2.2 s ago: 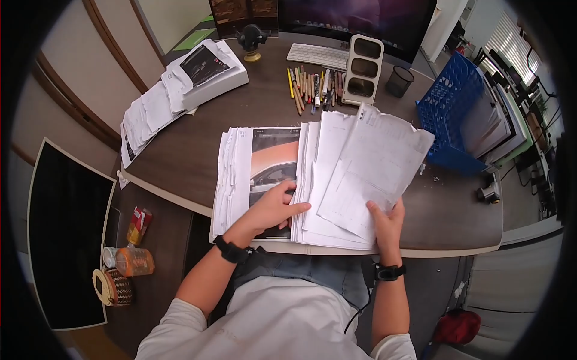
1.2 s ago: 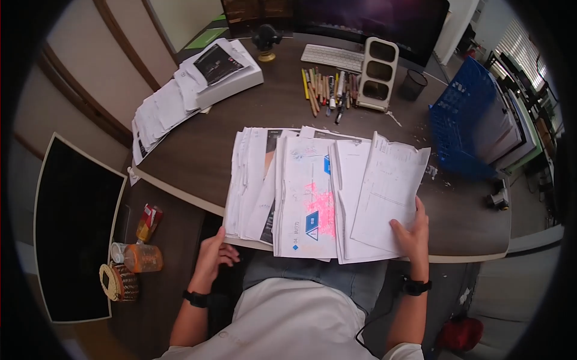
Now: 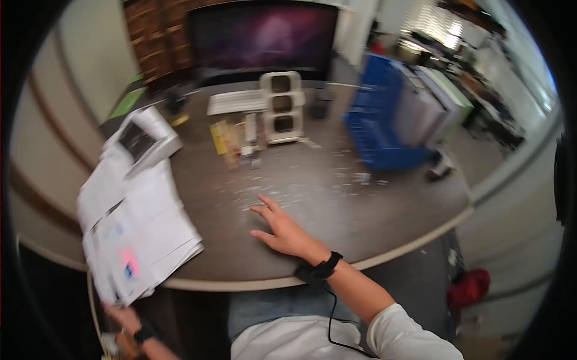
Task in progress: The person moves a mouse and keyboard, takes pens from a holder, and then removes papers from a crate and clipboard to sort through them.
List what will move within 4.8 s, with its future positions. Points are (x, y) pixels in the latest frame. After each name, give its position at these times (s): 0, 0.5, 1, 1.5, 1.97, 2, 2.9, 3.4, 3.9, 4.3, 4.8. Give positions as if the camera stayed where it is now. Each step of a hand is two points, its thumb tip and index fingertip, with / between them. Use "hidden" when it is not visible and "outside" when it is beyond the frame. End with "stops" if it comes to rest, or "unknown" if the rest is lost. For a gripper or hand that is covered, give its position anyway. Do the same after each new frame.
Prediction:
gray clipboard: (410, 112) (410, 112) (407, 111) (412, 105) (419, 115) (406, 136) (310, 235) (304, 210) (271, 298) stops
stack of printed text documents: hidden hidden hidden hidden hidden hidden (311, 241) (284, 253) (268, 256) (256, 261) (244, 224)
left hand: (105, 300)/(105, 296) (128, 238)/(125, 231) (239, 191)/(244, 192) (239, 193)/(245, 194) (240, 195)/(246, 195) (240, 195)/(246, 195) (291, 191)/(293, 187) (265, 189)/(266, 188) (222, 212)/(218, 194) (209, 286)/(232, 291) (191, 267)/(212, 254)
right hand: (255, 233)/(254, 205) (429, 122)/(451, 109) (413, 99)/(425, 92) (423, 92)/(429, 98) (486, 92)/(483, 87) (463, 103)/(462, 98) (333, 261)/(352, 220) (320, 271)/(324, 225) (292, 263)/(301, 226) (283, 257)/(290, 239) (281, 232)/(289, 212)

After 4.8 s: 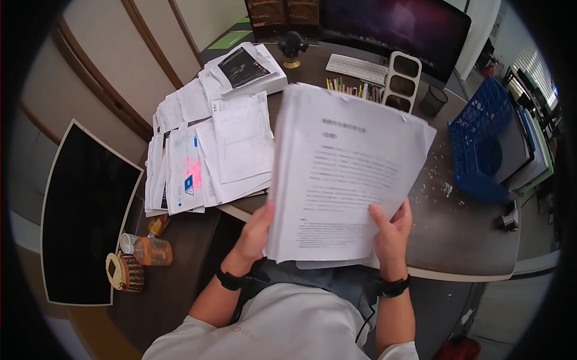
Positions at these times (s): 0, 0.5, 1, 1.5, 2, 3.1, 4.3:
stack of printed text documents: (343, 180) (313, 184) (324, 197) (313, 186) (326, 189) (281, 176) (281, 176)
black clipboard: (514, 144) (514, 144) (514, 144) (514, 144) (514, 144) (390, 212) (365, 219)
paper stack with blue pie chart: hidden hidden hidden hidden hidden (390, 223) (367, 227)
left hand: (269, 201)/(294, 197) (245, 203)/(248, 194) (248, 204)/(230, 185) (308, 259)/(321, 219) (322, 257)/(334, 224) (316, 196)/(317, 181) (344, 202)/(339, 157)
right hand: (373, 203)/(386, 187) (350, 207)/(351, 201) (400, 209)/(402, 198) (371, 227)/(379, 188) (510, 169)/(524, 174) (436, 200)/(437, 191) (386, 251)/(412, 218)

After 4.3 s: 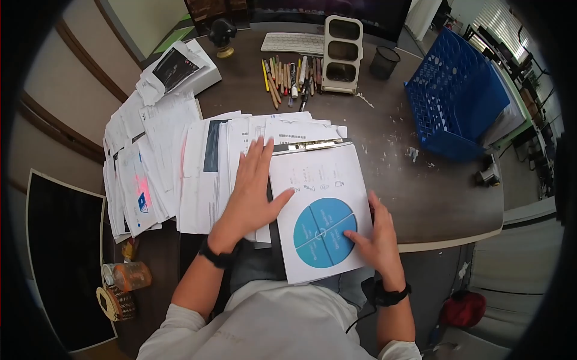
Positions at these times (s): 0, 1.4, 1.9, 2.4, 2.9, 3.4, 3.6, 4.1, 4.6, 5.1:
black clipboard: (316, 207) (283, 170) (283, 170) (283, 170) hidden hidden hidden hidden hidden hidden
paper stack with blue pie chart: (321, 214) (326, 223) (315, 220) (358, 176) (301, 201) (333, 188) (325, 193) (345, 194) (341, 192) (267, 178)
left hand: (288, 192)/(271, 145) (274, 254)/(300, 228) (272, 264)/(290, 226) (250, 201)/(260, 177) (242, 192)/(260, 186) (257, 185)/(252, 164) (255, 180)/(232, 147) (315, 186)/(320, 162) (314, 214)/(323, 167) (311, 214)/(324, 170)
right hand: (350, 234)/(373, 195) (353, 232)/(366, 209) (347, 225)/(356, 202) (397, 201)/(393, 192) (342, 212)/(347, 193) (384, 202)/(393, 186) (382, 210)/(399, 182) (369, 229)/(367, 205) (493, 112)/(522, 124) (488, 112)/(494, 122)

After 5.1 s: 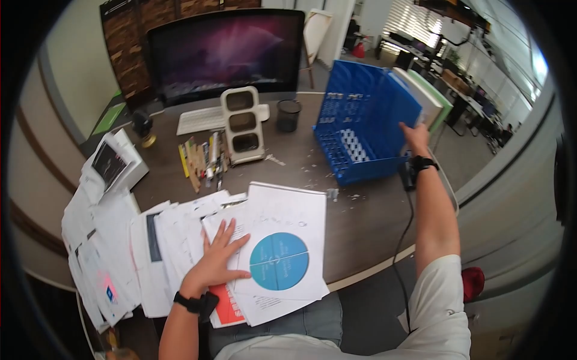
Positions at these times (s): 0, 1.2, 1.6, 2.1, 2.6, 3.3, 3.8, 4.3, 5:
blue folder: (398, 112) (280, 261) (280, 264) (279, 265) (225, 271) (232, 277) stops
paper stack with photo printouts: hidden hidden hidden hidden (285, 269) (290, 259) (292, 257) (323, 252) (341, 215)
left hand: (249, 280)/(247, 240) (239, 290)/(239, 265) (255, 302)/(255, 273) (239, 316)/(236, 285) (131, 351)/(119, 302) (244, 287)/(238, 242) (246, 262)/(235, 234) (236, 255)/(234, 228) (259, 299)/(248, 260)
right hand: (400, 121)/(409, 126) (319, 243)/(332, 217) (320, 269)/(323, 243) (313, 267)/(323, 236) (228, 341)/(212, 321) (315, 258)/(331, 226) (315, 257)/(329, 227) (346, 252)/(350, 236) (386, 237)/(380, 232)

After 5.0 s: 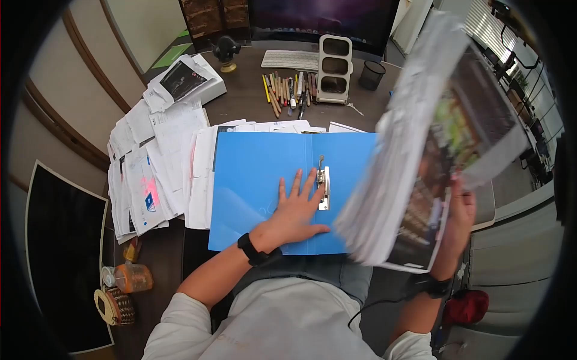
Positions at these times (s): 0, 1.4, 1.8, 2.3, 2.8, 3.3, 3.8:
paper stack with photo printouts: (424, 153) (302, 193) (307, 191) (312, 186) (307, 187) (316, 189) (324, 184)
left hand: (319, 227)/(319, 185) (256, 185)/(255, 172) (242, 187)/(245, 177) (243, 181)/(239, 172) (261, 196)/(255, 175) (260, 232)/(265, 191) (272, 228)/(269, 181)
right hand: (457, 180)/(451, 177) (347, 199)/(348, 195) (364, 195)/(364, 193) (386, 180)/(381, 184) (366, 178)/(369, 178) (375, 204)/(382, 183) (384, 201)/(392, 180)

